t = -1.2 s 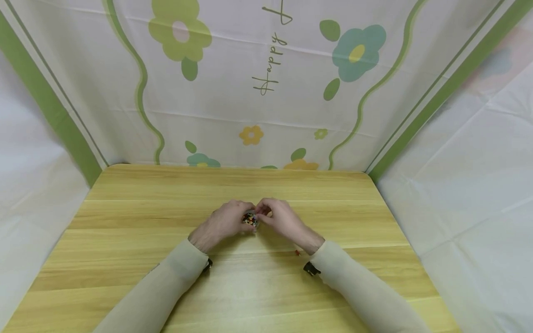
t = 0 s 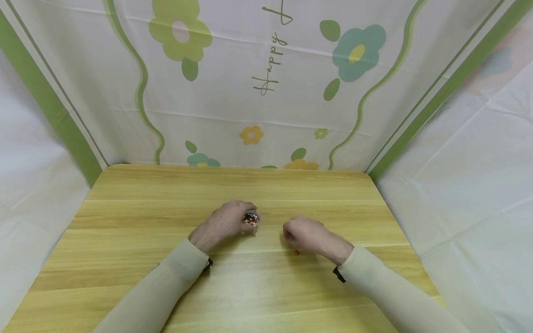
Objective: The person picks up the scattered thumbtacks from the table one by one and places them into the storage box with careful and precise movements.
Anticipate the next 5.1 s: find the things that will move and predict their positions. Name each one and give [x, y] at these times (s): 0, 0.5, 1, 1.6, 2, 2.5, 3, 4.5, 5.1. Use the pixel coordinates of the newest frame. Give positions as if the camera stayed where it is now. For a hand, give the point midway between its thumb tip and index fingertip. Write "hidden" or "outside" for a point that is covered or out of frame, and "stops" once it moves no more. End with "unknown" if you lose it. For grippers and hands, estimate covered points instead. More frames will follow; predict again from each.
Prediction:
red thumbtack: [297, 253] hidden hidden [272, 225] [264, 218] [254, 218] stops
dark thumbtack: hidden hidden hidden hidden hidden hidden [308, 231] [307, 230] [289, 222]
right hand: [290, 243] [298, 253] [290, 243] [275, 229] [263, 223] [256, 218] [277, 205] [308, 232] [301, 223]

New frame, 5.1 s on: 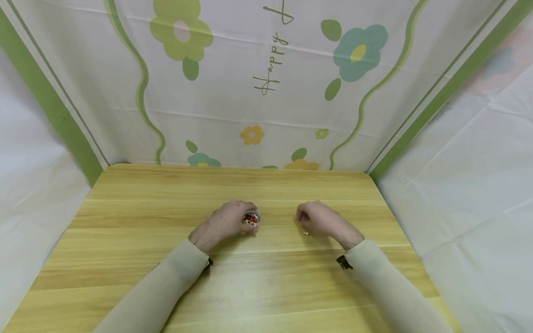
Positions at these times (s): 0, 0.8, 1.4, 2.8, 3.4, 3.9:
dark thumbtack: [290, 222] [265, 212] [257, 214] hidden hidden hidden
white thumbtack: [306, 233] hidden hidden [304, 232] [289, 223] [275, 215]
right hand: [302, 223] [265, 214] [257, 217] [306, 237] [292, 225] [275, 218]

